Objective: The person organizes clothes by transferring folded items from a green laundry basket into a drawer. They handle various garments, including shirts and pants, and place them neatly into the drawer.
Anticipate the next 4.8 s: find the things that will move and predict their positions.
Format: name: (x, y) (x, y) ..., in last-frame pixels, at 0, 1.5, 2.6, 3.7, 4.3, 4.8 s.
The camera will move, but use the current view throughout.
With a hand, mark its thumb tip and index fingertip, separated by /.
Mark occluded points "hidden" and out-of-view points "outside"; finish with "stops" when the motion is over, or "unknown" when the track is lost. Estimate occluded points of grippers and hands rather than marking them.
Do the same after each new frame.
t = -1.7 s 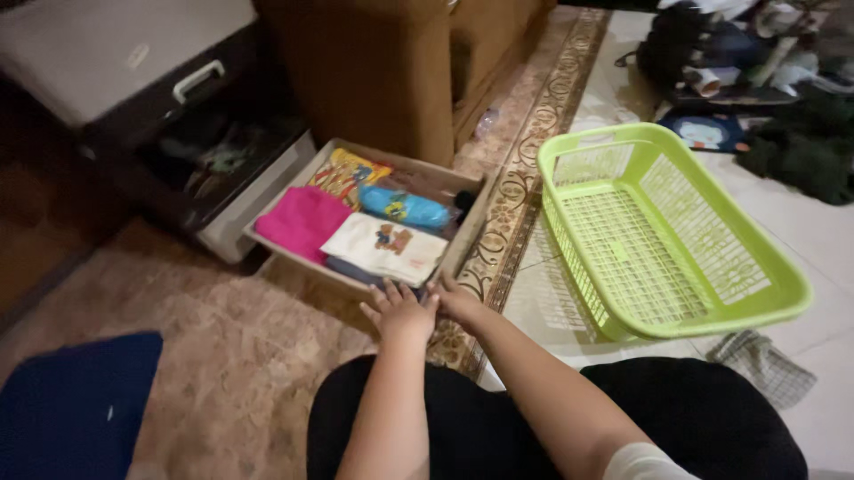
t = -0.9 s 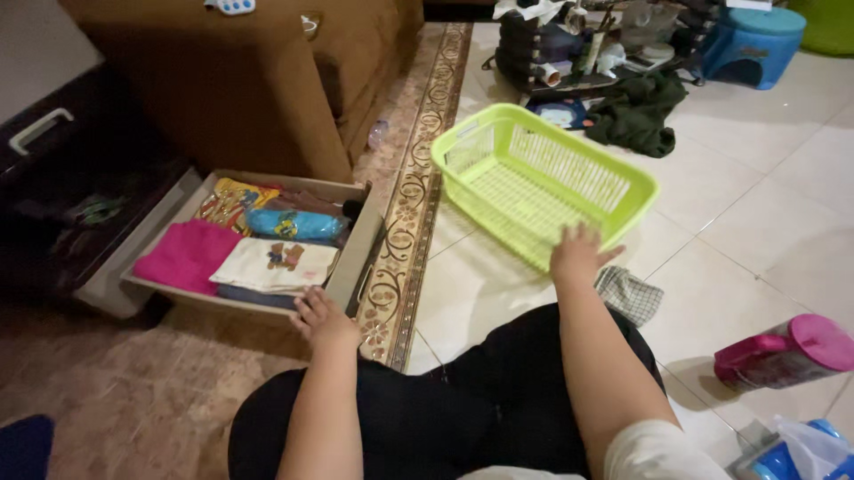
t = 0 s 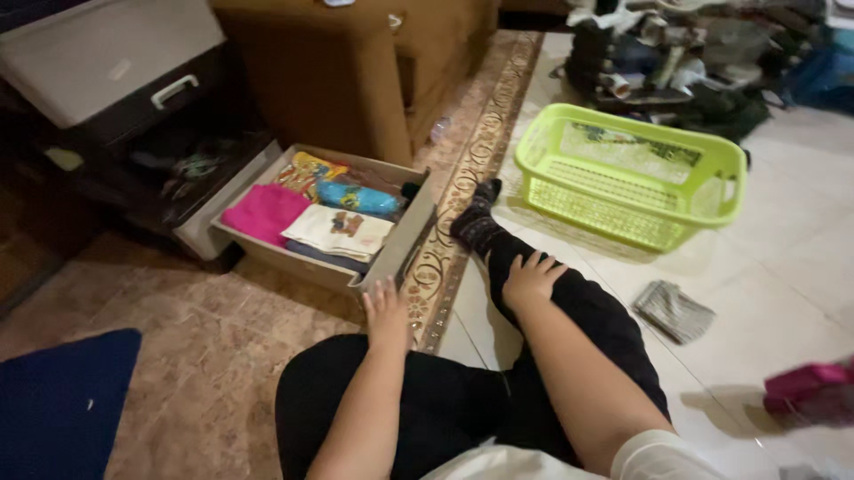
beige plastic drawer of folded clothes: (324, 220) (324, 220) (324, 220) (318, 189) stops
left hand: (403, 307)/(402, 284) (297, 200)/(287, 189) (262, 248)/(258, 250) (268, 232)/(277, 232) (292, 234)/(304, 235) (293, 235)/(306, 237)
right hand: (513, 275)/(521, 253) (263, 194)/(251, 172) (414, 139)/(413, 140) (384, 146)/(394, 154) (377, 146)/(383, 151) (381, 141)/(387, 141)

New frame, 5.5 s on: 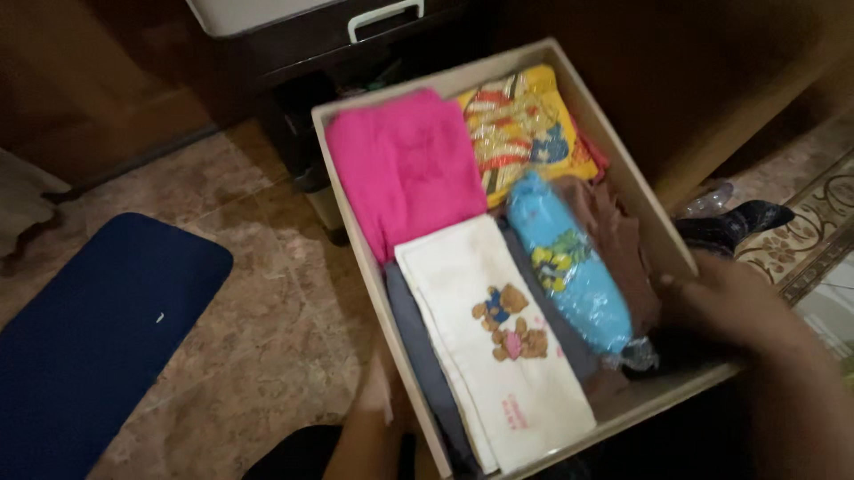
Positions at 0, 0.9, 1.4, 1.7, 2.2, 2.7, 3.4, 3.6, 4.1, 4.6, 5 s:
beige plastic drawer of folded clothes: (500, 260) (481, 258) (483, 271) (479, 266) (474, 275) (501, 300) (524, 358) (539, 380) (520, 340) (527, 355) (527, 355)
left hand: (407, 333)/(424, 334) (385, 299)/(406, 287) (382, 313)/(391, 298) (382, 310)/(397, 293) (389, 306)/(411, 289) outside outside outside (541, 470)/(526, 457) outside outside
right hand: (669, 284)/(670, 266) (622, 226)/(652, 215) (327, 214)/(305, 171) (318, 208)/(290, 167) (534, 421)/(572, 379) (507, 413)/(587, 370) (637, 382)/(650, 339) (641, 384)/(660, 351) (623, 383)/(641, 347) (642, 441)/(675, 406) (616, 428)/(653, 394)

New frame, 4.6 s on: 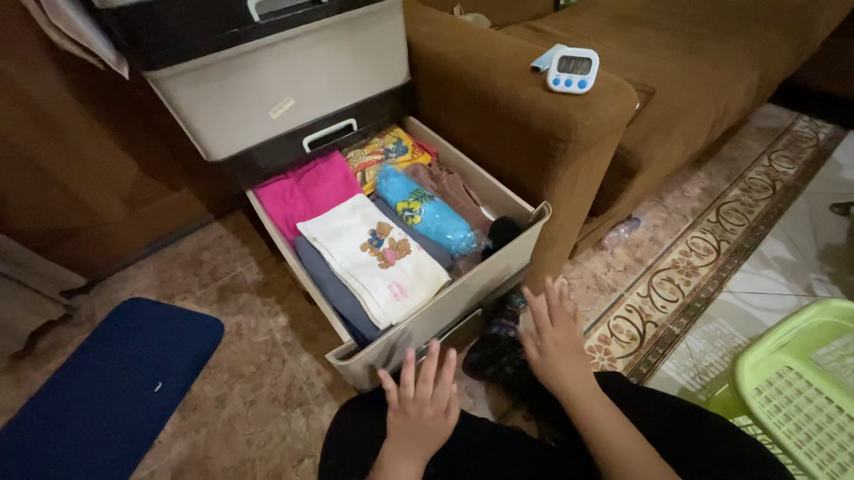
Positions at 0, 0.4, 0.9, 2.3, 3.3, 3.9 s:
beige plastic drawer of folded clothes: (396, 243) (396, 243) (396, 243) (396, 243) (395, 227) (346, 167)
left hand: (450, 385)/(446, 353) (466, 371)/(449, 338) (456, 341)/(426, 304) (444, 340)/(427, 307) (444, 354)/(424, 322) (360, 248)/(353, 243)
right hand: (523, 334)/(530, 293) (493, 317)/(500, 275) (476, 302)/(486, 260) (479, 311)/(484, 264) (447, 308)/(467, 269) (470, 154)/(467, 158)

